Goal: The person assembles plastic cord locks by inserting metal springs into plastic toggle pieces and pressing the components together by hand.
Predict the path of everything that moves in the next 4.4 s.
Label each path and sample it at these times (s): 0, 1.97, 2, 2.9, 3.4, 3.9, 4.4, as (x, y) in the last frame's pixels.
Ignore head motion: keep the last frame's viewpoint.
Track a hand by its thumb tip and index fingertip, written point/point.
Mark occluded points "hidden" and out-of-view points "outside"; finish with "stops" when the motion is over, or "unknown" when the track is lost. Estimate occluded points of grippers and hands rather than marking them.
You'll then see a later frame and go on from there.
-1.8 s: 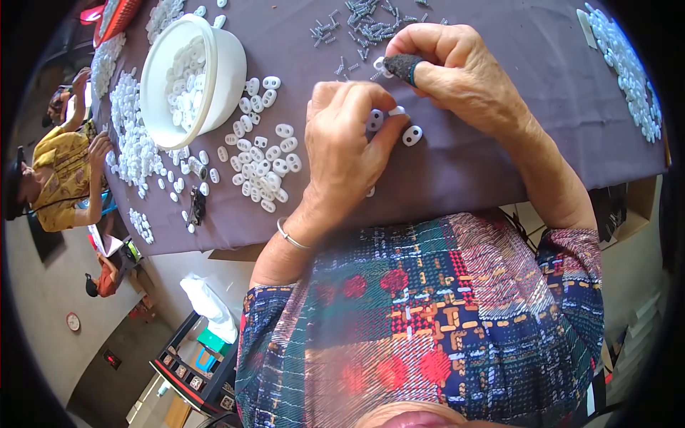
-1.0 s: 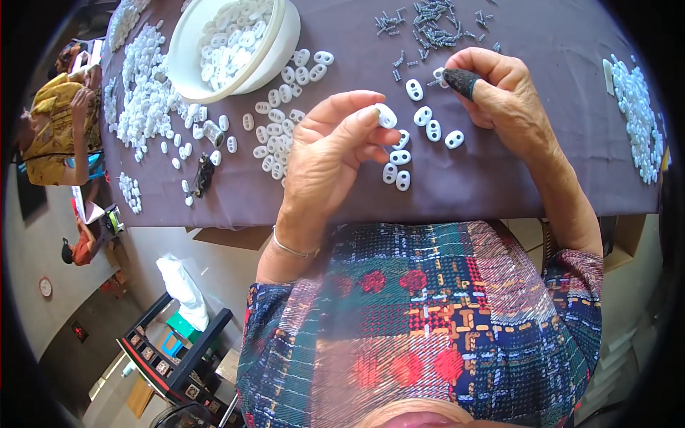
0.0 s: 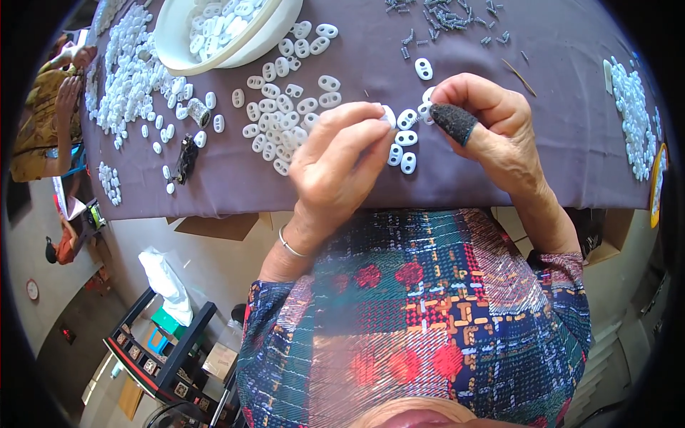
white oval cord lock shell: (387, 116) (387, 135) (387, 135) (393, 142) (394, 138) (392, 139) (387, 130)
small white cord lock plunger: (430, 98) (416, 131) (416, 131) (404, 134) (405, 132) (402, 132) (394, 125)
small metal coil spring: (421, 116) (402, 137) (402, 137) hidden hidden hidden hidden
right hand: (444, 119)/(431, 107) (437, 141)/(426, 126) (438, 142)/(426, 127) (436, 150)/(417, 132) (427, 142)/(418, 128) (424, 143)/(415, 131) (415, 137)/(405, 123)

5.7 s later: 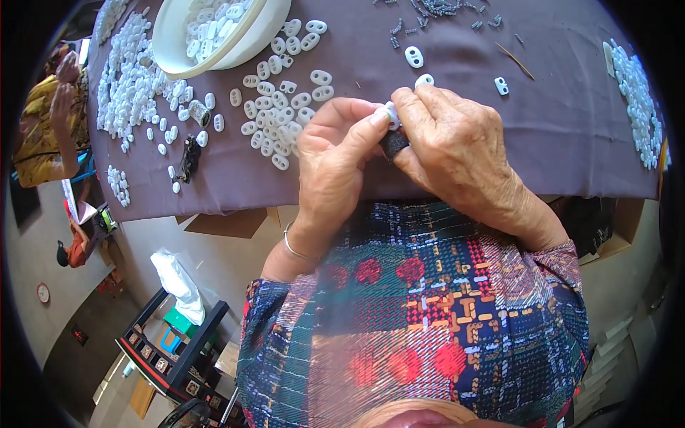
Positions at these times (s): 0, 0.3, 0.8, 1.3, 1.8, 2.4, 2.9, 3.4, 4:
white oval cord lock shell: (391, 116) (391, 118) (386, 125) (383, 128) (380, 123) (393, 118) (386, 119) stops
left hand: (376, 115)/(377, 110) (379, 121)/(382, 117) (377, 129)/(378, 124) (375, 131)/(375, 125) (377, 129)/(373, 122) (378, 122)/(381, 115) (372, 121)/(375, 118) stops
right hand: (406, 139)/(403, 99) (403, 140)/(405, 113) (396, 143)/(396, 120) (395, 148)/(388, 115) (400, 148)/(387, 112) (396, 136)/(397, 95) (396, 141)/(389, 99) (401, 146)/(391, 95) (403, 143)/(392, 90)

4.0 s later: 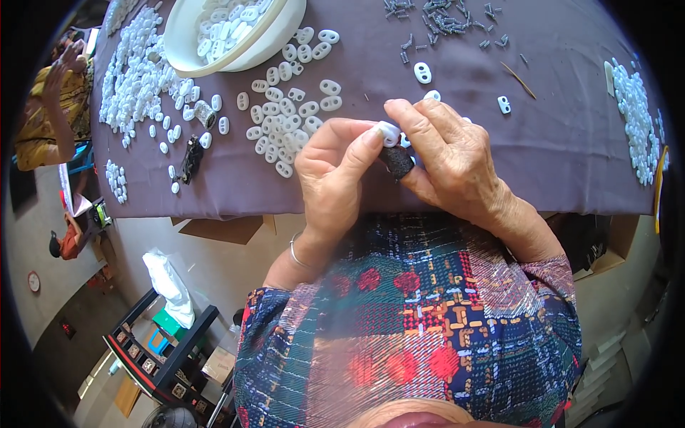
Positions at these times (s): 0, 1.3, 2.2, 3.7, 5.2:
white oval cord lock shell: (389, 134) (366, 121) (211, 103) hidden hidden
left hand: (372, 135)/(377, 128) (354, 127)/(353, 122) (237, 56)/(229, 49) (418, 139)/(418, 118) (343, 91)/(342, 76)
right hand: (401, 154)/(393, 102) (385, 137)/(369, 102) (430, 99)/(423, 70) (462, 86)/(447, 59) (447, 86)/(413, 60)

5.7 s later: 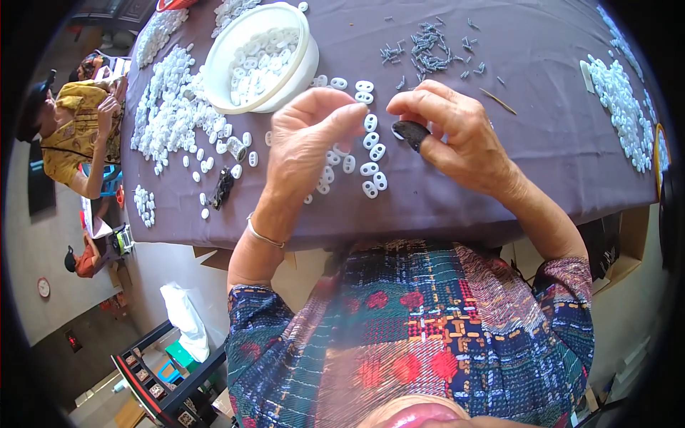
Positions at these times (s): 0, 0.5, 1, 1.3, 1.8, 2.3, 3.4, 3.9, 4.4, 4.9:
small white cord lock plunger: hidden (404, 72) (436, 113) (435, 110) (427, 119) (416, 142) (404, 163) (406, 149) stops
small metal coil spring: hidden hidden (400, 104) (400, 104) (405, 94) (408, 147) (401, 166) (400, 155) stops
left hand: (362, 114)/(357, 110) (381, 71)/(390, 69) (386, 112)/(385, 104) (392, 111)/(388, 105) (397, 109)/(393, 103) (404, 148)/(393, 132) (396, 167)/(388, 152) (390, 155)/(386, 146) (394, 157)/(393, 159) (395, 160)/(395, 162)
right hand: (425, 133)/(396, 110) (420, 88)/(403, 73) (464, 122)/(451, 104) (461, 121)/(449, 102) (452, 133)/(440, 113) (446, 150)/(429, 139) (431, 170)/(416, 159) (424, 157)/(409, 150) (425, 166)/(411, 147) (427, 164)/(411, 152)

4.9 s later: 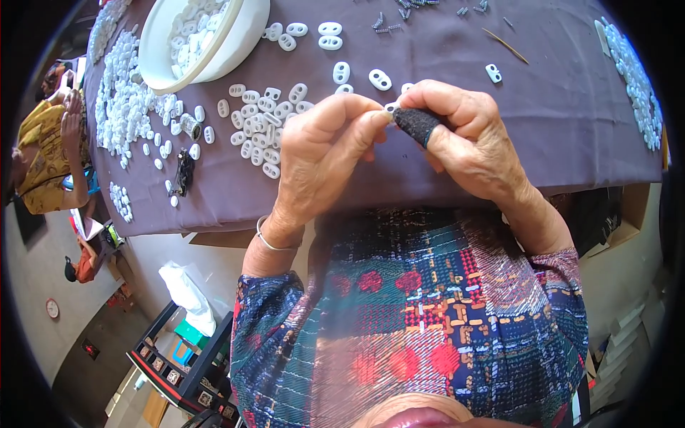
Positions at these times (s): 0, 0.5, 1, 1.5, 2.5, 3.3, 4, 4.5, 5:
white oval cord lock shell: (380, 79) (380, 79) (380, 79) (380, 79) (376, 105) (383, 114) (391, 120) (395, 119) (391, 108)
small white cord lock plunger: (392, 109) (398, 105) (404, 119) (431, 76) (413, 94) (394, 107) (399, 113) (402, 114) hidden
small metal coil spring: (390, 116) (396, 112) (405, 93) (415, 75) (393, 104) hidden hidden hidden hidden
left hand: (381, 119)/(380, 121) (387, 115)/(386, 115) (393, 129)/(390, 132) (365, 95)/(336, 82) (365, 100)/(368, 89) (380, 112)/(375, 101) (386, 118)/(378, 108) (389, 119)/(383, 110) (377, 107)/(372, 100)
right hand: (421, 122)/(400, 108) (422, 113)/(404, 109) (428, 128)/(410, 121) (439, 88)/(425, 81) (434, 116)/(409, 96) (424, 126)/(405, 111) (425, 121)/(408, 113) (426, 122)/(408, 114) (408, 142)/(399, 97)

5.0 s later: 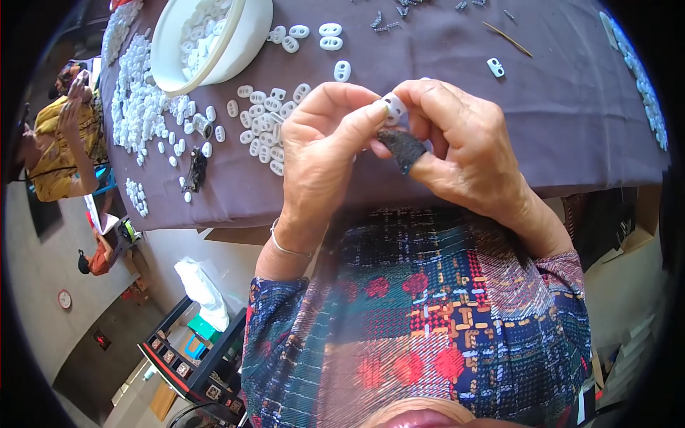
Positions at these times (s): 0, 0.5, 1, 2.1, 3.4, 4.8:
white oval cord lock shell: (393, 109) (397, 110) (399, 116) (401, 123) (400, 116) (401, 107)
left hand: (378, 107)/(374, 101) (385, 108)/(381, 102) (387, 117)/(387, 115) (389, 122)/(388, 120) (395, 120)/(390, 117) (383, 102)/(391, 106)
right hand: (412, 143)/(401, 98) (409, 136)/(415, 105) (406, 144)/(419, 118) (405, 146)/(412, 123) (407, 144)/(410, 122) (404, 126)/(401, 86)

